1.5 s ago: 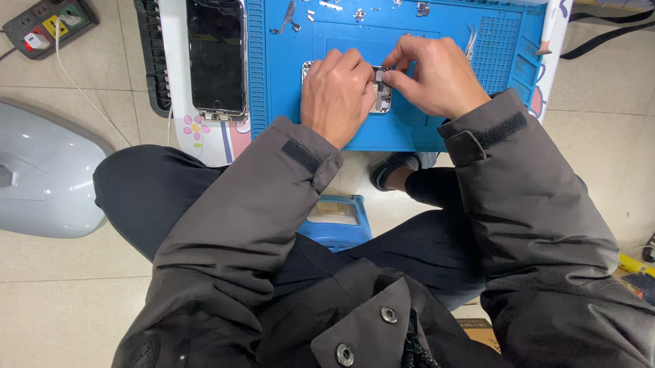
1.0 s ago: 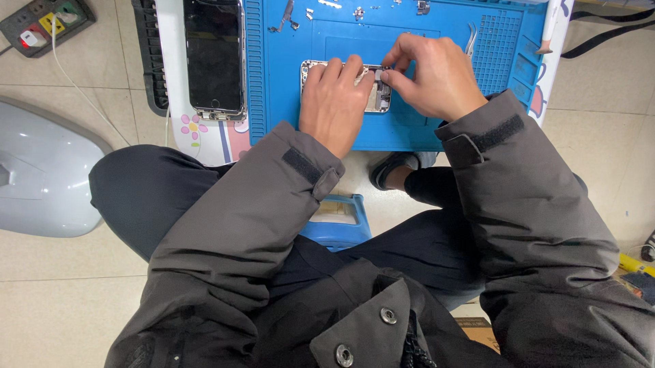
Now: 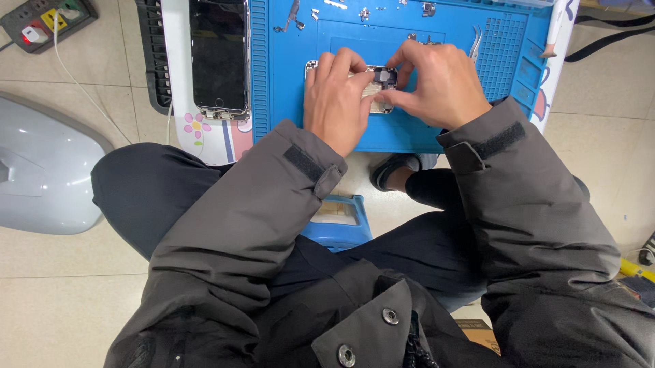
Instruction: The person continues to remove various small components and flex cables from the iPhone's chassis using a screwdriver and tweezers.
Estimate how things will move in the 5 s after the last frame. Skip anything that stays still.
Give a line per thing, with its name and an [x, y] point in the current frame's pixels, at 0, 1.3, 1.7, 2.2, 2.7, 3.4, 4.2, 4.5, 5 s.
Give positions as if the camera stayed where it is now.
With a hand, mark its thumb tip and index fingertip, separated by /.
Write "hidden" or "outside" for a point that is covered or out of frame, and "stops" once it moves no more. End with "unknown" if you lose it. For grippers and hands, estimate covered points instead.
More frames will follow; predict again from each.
small black phone module with flex cable: [386, 76] [407, 65] [406, 78] [364, 79] [333, 85] [343, 74] [389, 66] stops
left hand: [371, 96]/[370, 79] [364, 85]/[369, 80] [370, 86]/[368, 81] [336, 102]/[338, 77] [312, 103]/[312, 86] [317, 101]/[317, 82] [373, 94]/[377, 74] stops
right hand: [377, 96]/[391, 66] [407, 77]/[396, 52] [410, 92]/[395, 66] [372, 84]/[367, 72] [335, 90]/[334, 81] [341, 76]/[345, 68] [390, 70]/[392, 61] [391, 73]/[395, 51] [393, 68]/[398, 63]

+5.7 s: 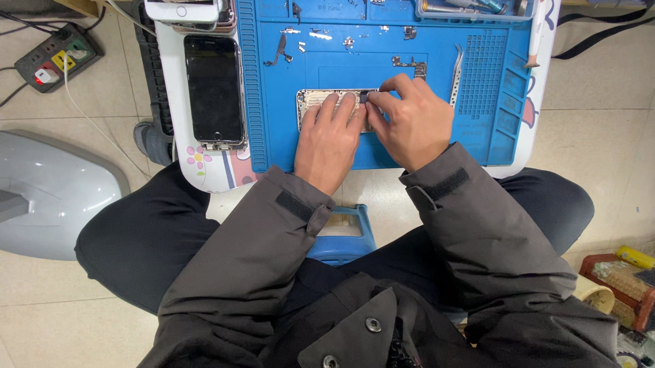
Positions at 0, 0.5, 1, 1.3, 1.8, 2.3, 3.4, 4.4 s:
left hand: [355, 125]/[362, 109] [358, 125]/[362, 110] [360, 122]/[362, 101] stops
right hand: [368, 101]/[371, 99] [371, 103]/[369, 96] [369, 97]/[371, 99] [370, 95]/[372, 99] [379, 92]/[375, 89] [378, 91]/[374, 86] stops

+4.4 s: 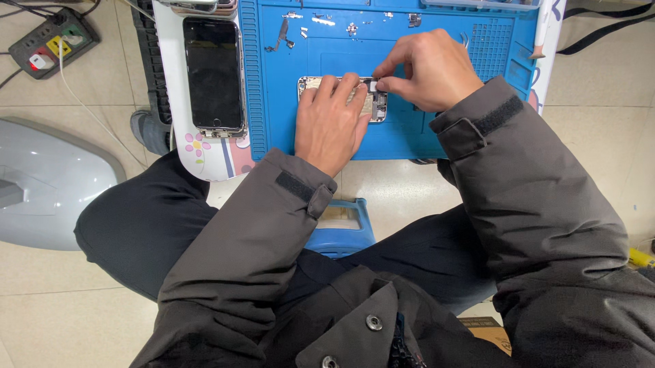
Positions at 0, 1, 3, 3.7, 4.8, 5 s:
blue and silver precision screwdriver: hidden hidden hidden [439, 110] [440, 95] [431, 93]
left hand: [369, 116]/[362, 86] [373, 114]/[373, 85] [364, 109]/[380, 91] [371, 118]/[380, 93] [373, 110]/[374, 93] [373, 105]/[373, 93]
right hand: [377, 81]/[376, 72] [391, 76]/[381, 70] outside [431, 113]/[430, 113] [428, 91]/[422, 92] [425, 88]/[416, 88]

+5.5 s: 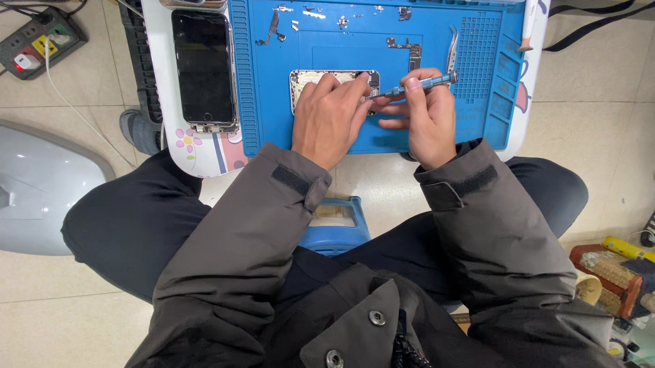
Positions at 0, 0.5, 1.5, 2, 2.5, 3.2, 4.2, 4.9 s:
blue and silver precision screwdriver: [416, 86] [417, 85] [413, 86] [414, 86] [414, 85] [414, 85] [402, 85] [398, 87]
left hand: [369, 102]/[368, 81] [367, 99]/[368, 80] [367, 101]/[368, 78] [364, 103]/[367, 77] [364, 104]/[367, 77] [368, 100]/[367, 83] [355, 93]/[367, 73] [354, 96]/[366, 77]
right hand: [409, 80]/[402, 82] [410, 81]/[403, 82] [406, 82]/[400, 83] [407, 83]/[402, 82] [407, 81]/[402, 82] [406, 82]/[401, 82] [384, 88]/[385, 84] [381, 90]/[382, 86]

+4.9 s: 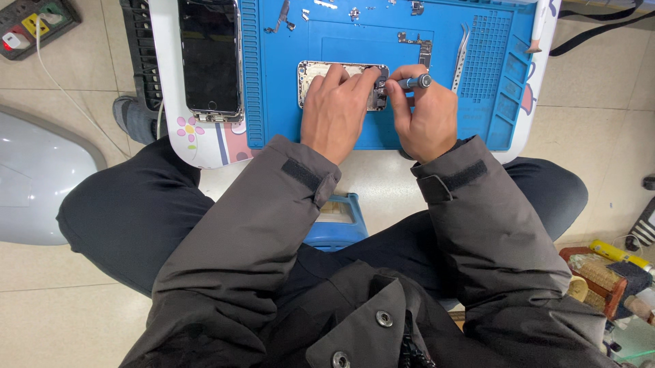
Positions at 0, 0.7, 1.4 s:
blue and silver precision screwdriver: [409, 82] [402, 77] [385, 73]
right hand: [391, 85]/[393, 80] [383, 72]/[400, 67] [391, 72]/[382, 62]

